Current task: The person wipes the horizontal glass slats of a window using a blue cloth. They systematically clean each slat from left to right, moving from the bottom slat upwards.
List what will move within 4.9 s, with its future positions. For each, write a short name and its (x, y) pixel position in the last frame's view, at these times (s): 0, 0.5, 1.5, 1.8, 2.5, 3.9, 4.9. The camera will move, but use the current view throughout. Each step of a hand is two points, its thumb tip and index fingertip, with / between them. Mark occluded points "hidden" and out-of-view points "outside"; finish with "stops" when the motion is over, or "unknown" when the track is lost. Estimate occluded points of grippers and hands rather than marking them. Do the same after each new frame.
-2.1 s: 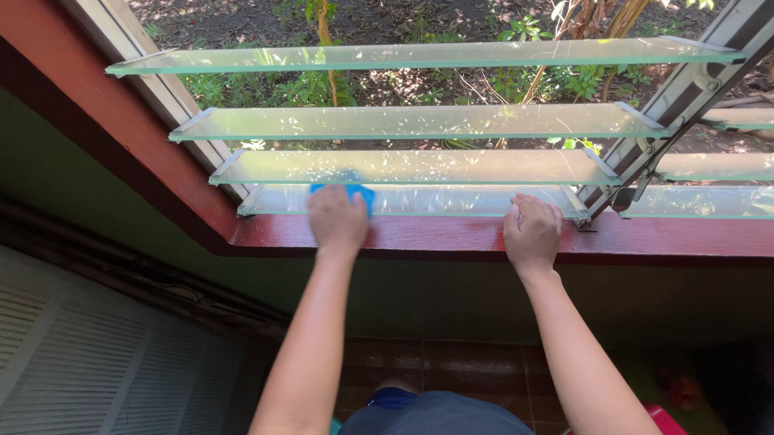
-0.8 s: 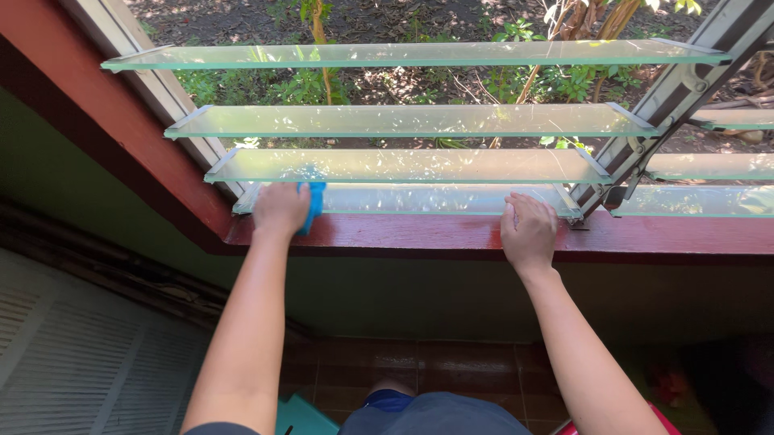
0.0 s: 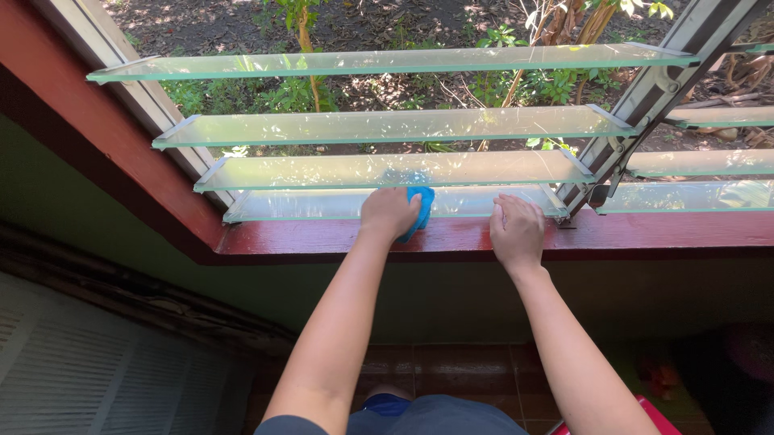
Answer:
blue cloth: (417, 202) (285, 208) (386, 203) (437, 203) (423, 197) (441, 196) (451, 194)
left hand: (416, 196)/(402, 200) (279, 193)/(264, 199) (384, 193)/(370, 204) (432, 190)/(417, 198) (360, 200)/(345, 189) stops
right hand: (497, 208)/(494, 200) (498, 209)/(495, 200) (496, 209)/(494, 201) (498, 207)/(495, 200) (398, 206)/(404, 192) (416, 202)/(420, 194) (434, 203)/(437, 192)

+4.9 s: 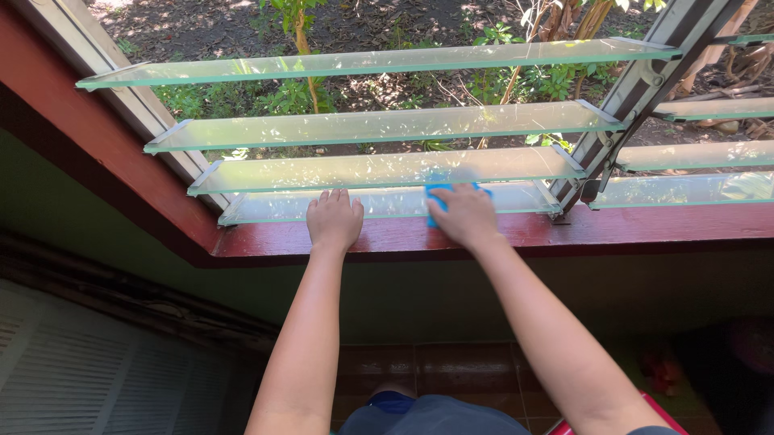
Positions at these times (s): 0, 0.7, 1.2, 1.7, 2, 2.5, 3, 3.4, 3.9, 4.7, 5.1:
blue cloth: (447, 193) (518, 192) (506, 191) (500, 190) (482, 192) (467, 198) (449, 197) (441, 192) (525, 191) (506, 195) (454, 198)
right hand: (430, 203)/(434, 191) (500, 200)/(505, 190) (487, 202)/(489, 189) (481, 194)/(486, 186) (466, 199)/(466, 190) (452, 206)/(452, 192) (436, 210)/(435, 195) (425, 197)/(424, 188) (483, 192)/(490, 189) (467, 195)/(473, 190) (444, 201)/(441, 191)

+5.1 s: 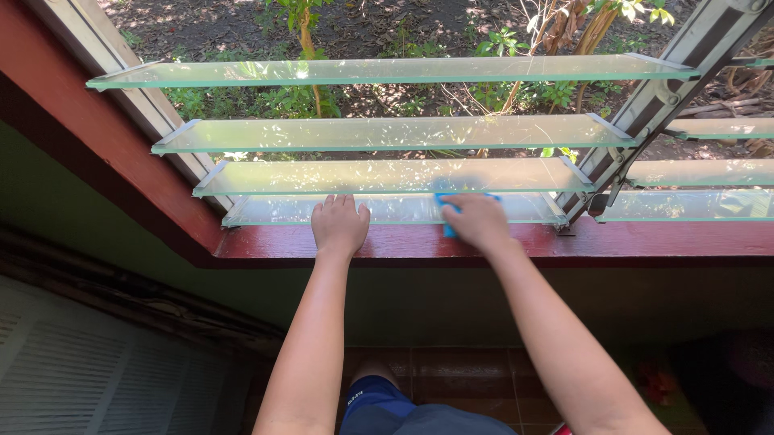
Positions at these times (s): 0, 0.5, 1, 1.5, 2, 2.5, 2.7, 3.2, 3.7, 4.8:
blue cloth: (457, 204) (457, 199) (473, 203) (387, 203) (398, 204) (447, 206) (411, 205) (366, 200) (278, 204) (266, 202)
left hand: (362, 206)/(347, 194) (362, 207)/(348, 200) (339, 218)/(332, 204) (325, 223)/(320, 205) (326, 220)/(323, 205) (303, 231)/(302, 209) (297, 238)/(297, 210) (266, 242)/(269, 214) (241, 250)/(228, 218) (239, 250)/(229, 215)
right hand: (447, 207)/(443, 197) (425, 204)/(427, 199) (450, 203)/(455, 196) (372, 210)/(377, 199) (365, 206)/(371, 201) (423, 202)/(429, 197) (380, 207)/(390, 207) (350, 202)/(356, 195) (270, 209)/(276, 202) (265, 199)/(266, 191)

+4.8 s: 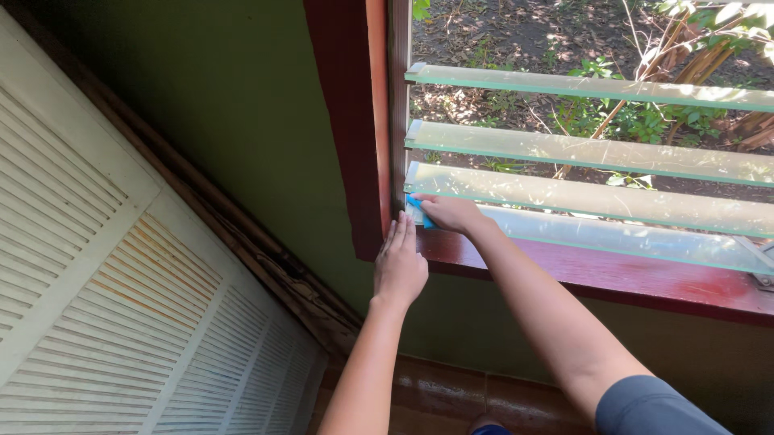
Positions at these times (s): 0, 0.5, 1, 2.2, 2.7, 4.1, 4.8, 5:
blue cloth: (418, 207) (426, 209) (443, 210) (451, 219) (448, 218) (447, 211) (469, 217) (546, 228)
left hand: (412, 251)/(406, 215) (418, 253)/(404, 211) (424, 255)/(420, 215) stops
right hand: (424, 204)/(416, 195) (428, 230)/(414, 213) (437, 222)/(430, 210) (453, 220)/(445, 209) (446, 219)/(438, 208) (452, 211)/(443, 203) (476, 218)/(464, 208) (550, 222)/(540, 214)

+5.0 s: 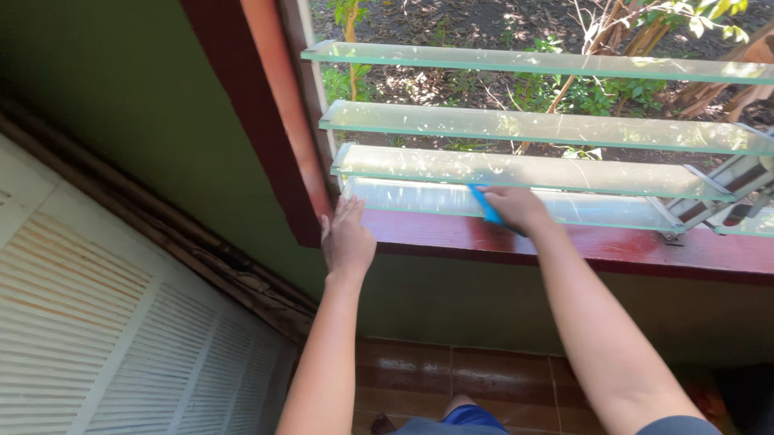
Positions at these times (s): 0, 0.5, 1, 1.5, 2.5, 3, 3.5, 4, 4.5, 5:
blue cloth: (486, 203) (520, 217) (611, 222) (607, 217) (597, 222) (594, 220) (546, 218) (562, 215) (599, 218) (588, 217)
left hand: (357, 226)/(360, 202) (438, 209)/(423, 198) (475, 213)/(460, 198) (476, 211)/(461, 197) (475, 214)/(460, 199) stops
right hand: (488, 196)/(481, 190) (519, 214)/(519, 205) (608, 211)/(614, 217) (599, 210)/(608, 208) (595, 218)/(588, 208) (595, 218)/(582, 206) (545, 225)/(537, 208) (547, 214)/(542, 209) (577, 212)/(579, 215) (555, 207)/(552, 220)

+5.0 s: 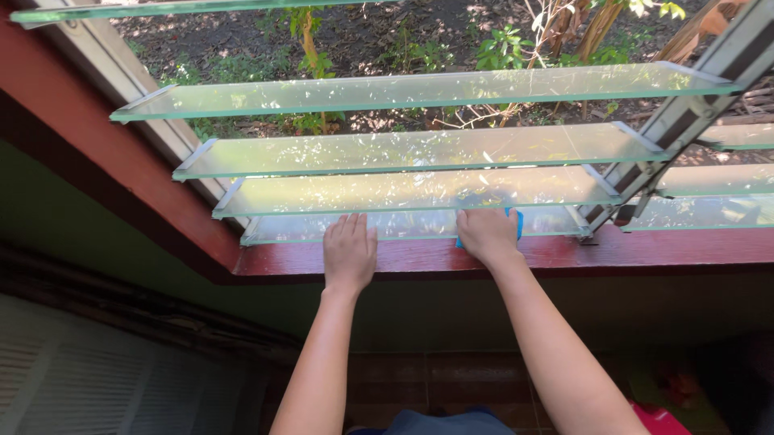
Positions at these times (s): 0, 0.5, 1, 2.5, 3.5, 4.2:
blue cloth: (496, 220) (361, 228) (275, 217) (457, 231) (543, 244) (527, 241)
left hand: (373, 231)/(362, 215) (267, 233)/(265, 217) (244, 230)/(245, 214) (365, 236)/(351, 216) (388, 244)/(385, 220) (391, 241)/(388, 219)
right hand: (461, 214)/(466, 225) (318, 224)/(331, 232) (257, 231)/(263, 224) (466, 229)/(464, 217) (563, 234)/(544, 205) (549, 224)/(523, 203)

